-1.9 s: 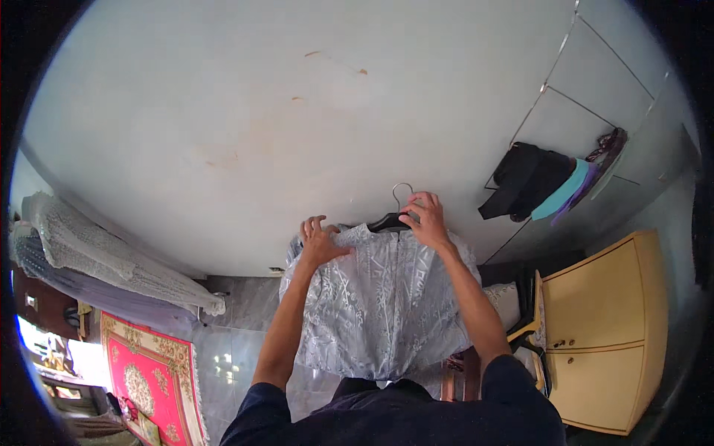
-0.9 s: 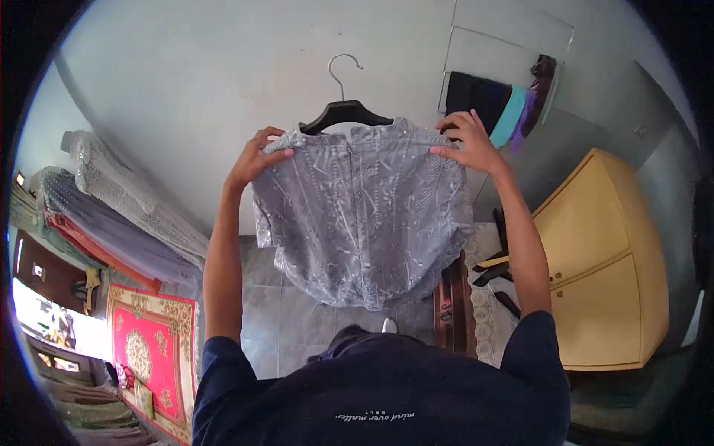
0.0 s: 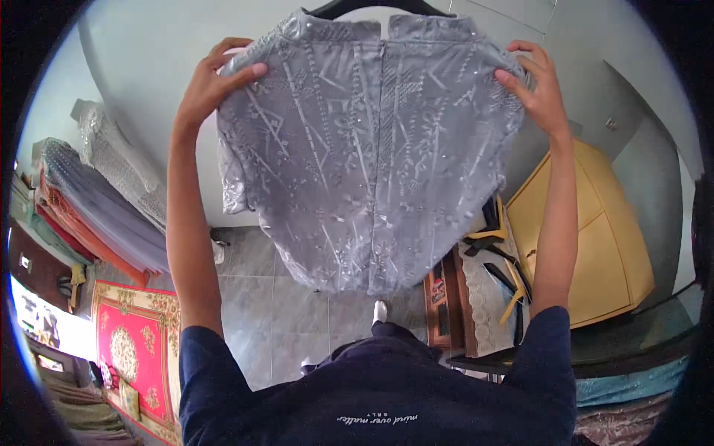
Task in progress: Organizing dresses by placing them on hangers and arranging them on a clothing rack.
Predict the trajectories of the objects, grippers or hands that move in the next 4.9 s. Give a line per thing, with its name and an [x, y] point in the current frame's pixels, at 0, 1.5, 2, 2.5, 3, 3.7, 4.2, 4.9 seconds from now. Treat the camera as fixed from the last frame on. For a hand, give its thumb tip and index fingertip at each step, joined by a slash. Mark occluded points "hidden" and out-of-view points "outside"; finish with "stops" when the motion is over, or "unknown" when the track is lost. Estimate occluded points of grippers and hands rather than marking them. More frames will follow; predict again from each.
grey embroidered blouse: [368, 151] [378, 170] [367, 187] stops
black hanger with metal hook: [377, 3] [391, 50] [383, 50] stops
left hand: [263, 65]/[257, 59] [317, 106]/[300, 81] [330, 158]/[312, 131] [330, 126]/[319, 97] [298, 215]/[278, 182] [274, 259]/[240, 232] [275, 283]/[254, 253] [328, 220]/[307, 187]
right hand: [497, 75]/[506, 61] [434, 101]/[445, 87] [445, 162]/[455, 148] [423, 154]/[430, 136] [415, 233]/[415, 202] [438, 264]/[457, 239] [412, 280]/[413, 252] [430, 199]/[445, 177]

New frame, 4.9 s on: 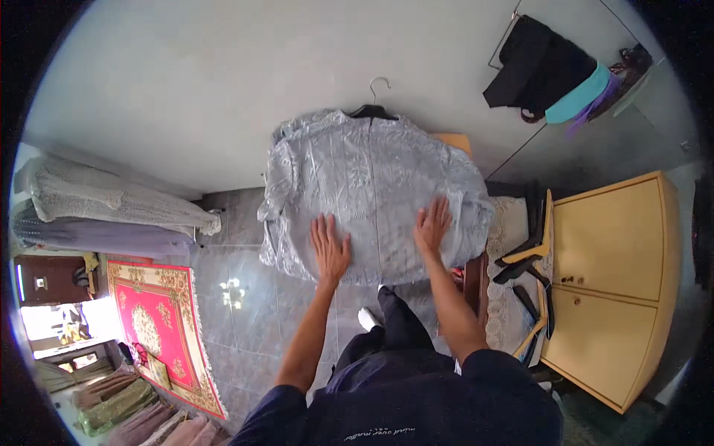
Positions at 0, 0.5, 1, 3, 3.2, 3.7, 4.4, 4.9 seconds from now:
grey embroidered blouse: [375, 198] [375, 198] [380, 206] [370, 219] [371, 204] [366, 209] stops
left hand: [346, 232]/[330, 211] [333, 187]/[315, 168] [307, 236]/[301, 227] [227, 192]/[226, 198] [248, 148]/[244, 156] [337, 189]/[326, 166] [306, 172]/[291, 151] [317, 208]/[303, 187]
right hand: [417, 209]/[427, 192] [381, 195]/[374, 176] [458, 233]/[464, 223] [520, 172]/[517, 178] [490, 137]/[495, 144] [354, 199]/[347, 179] [328, 192]/[318, 174] [382, 211]/[393, 189]

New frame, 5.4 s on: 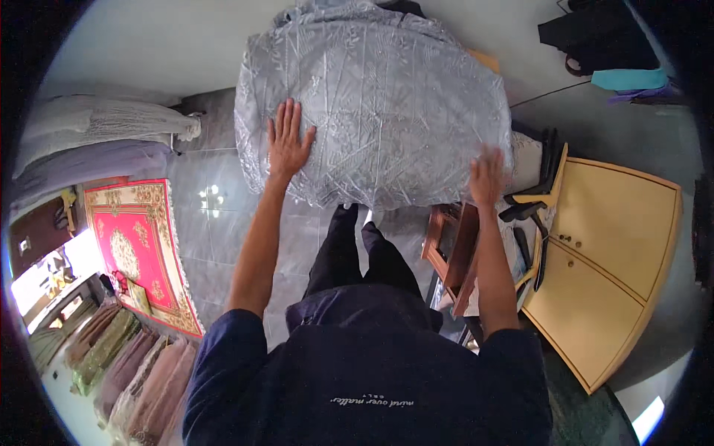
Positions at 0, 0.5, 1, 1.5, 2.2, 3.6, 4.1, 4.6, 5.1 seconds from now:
grey embroidered blouse: [368, 111] [368, 111] [368, 111] [368, 111] [377, 104] [388, 122] [366, 119] [390, 120] [366, 121]
left hand: [314, 129]/[297, 103] [330, 159]/[315, 135] [298, 138]/[280, 118] [306, 114]/[288, 94] [298, 53]/[286, 31] [286, 207]/[284, 193] [273, 198]/[272, 186] [316, 150]/[319, 136] [296, 179]/[295, 167]
right hand: [473, 160]/[485, 145] [405, 183]/[405, 162] [407, 160]/[413, 137] [450, 115]/[465, 103] [454, 77]/[466, 60] [512, 169]/[508, 172] [521, 146]/[517, 154] [423, 141]/[427, 131] [436, 137]/[450, 143]

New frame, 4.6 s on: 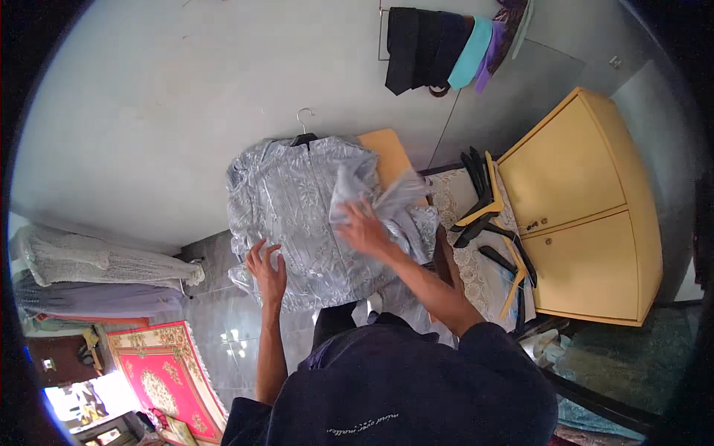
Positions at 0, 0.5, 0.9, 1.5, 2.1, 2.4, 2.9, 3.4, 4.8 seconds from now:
grey embroidered blouse: [318, 221] [311, 227] [304, 234] [312, 220] [315, 225] [315, 225] [319, 229] [324, 231] [313, 231]
left hand: [278, 261]/[275, 251] [272, 286]/[268, 277] [244, 297]/[234, 290] [290, 242]/[289, 232] [307, 238]/[291, 218] [290, 252]/[275, 234] [266, 258]/[253, 254] [255, 249]/[250, 242] [247, 262]/[236, 249]
right hand: [346, 224]/[346, 216] [365, 215]/[380, 214] [342, 181]/[344, 172] [354, 200]/[355, 187] [347, 201]/[354, 180] [346, 212]/[339, 196] [313, 272]/[310, 241] [404, 219]/[413, 212] [254, 237]/[252, 231]

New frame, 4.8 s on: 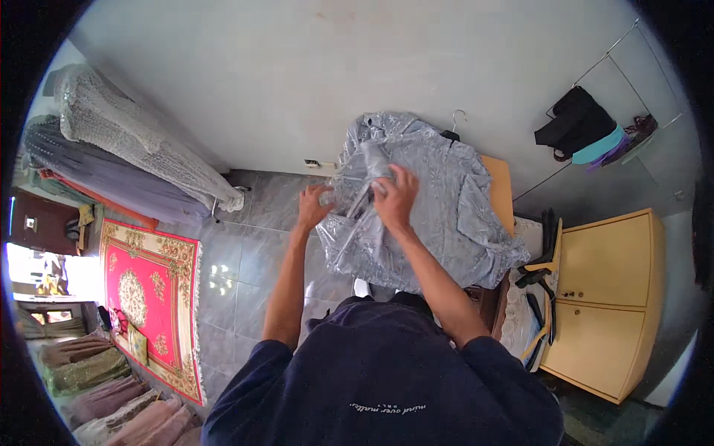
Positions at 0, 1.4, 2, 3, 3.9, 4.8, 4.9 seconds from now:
grey embroidered blouse: [418, 210] [426, 206] [426, 206] [426, 206] [414, 214] [429, 216] [436, 218]
black hanger with metal hook: [451, 135] [451, 135] [451, 135] [451, 135] [446, 139] [496, 163] [497, 160]
left hand: [338, 208]/[333, 189] [402, 190]/[407, 172] [398, 190]/[384, 173] [390, 215]/[388, 193] [395, 158]/[385, 143] [456, 222]/[453, 203] [461, 220]/[460, 197]
right hand: [376, 189]/[379, 182] [433, 212]/[444, 197] [468, 232]/[482, 219] [455, 234]/[456, 221] [451, 153]/[455, 150] [457, 189]/[468, 194] [474, 188]/[488, 189]

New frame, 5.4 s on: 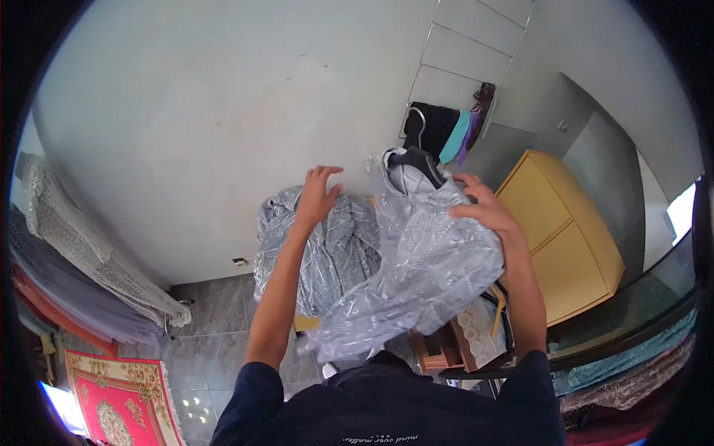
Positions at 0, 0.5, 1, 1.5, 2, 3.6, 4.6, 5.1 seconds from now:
grey embroidered blouse: [424, 262] [466, 331] outside outside outside outside outside outside
black hanger with metal hook: [416, 159] [493, 229] hidden outside outside outside outside outside
left hand: [341, 188]/[340, 170] [386, 284]/[381, 241] unknown
right hand: [453, 216]/[453, 205] [545, 302]/[530, 267] unknown

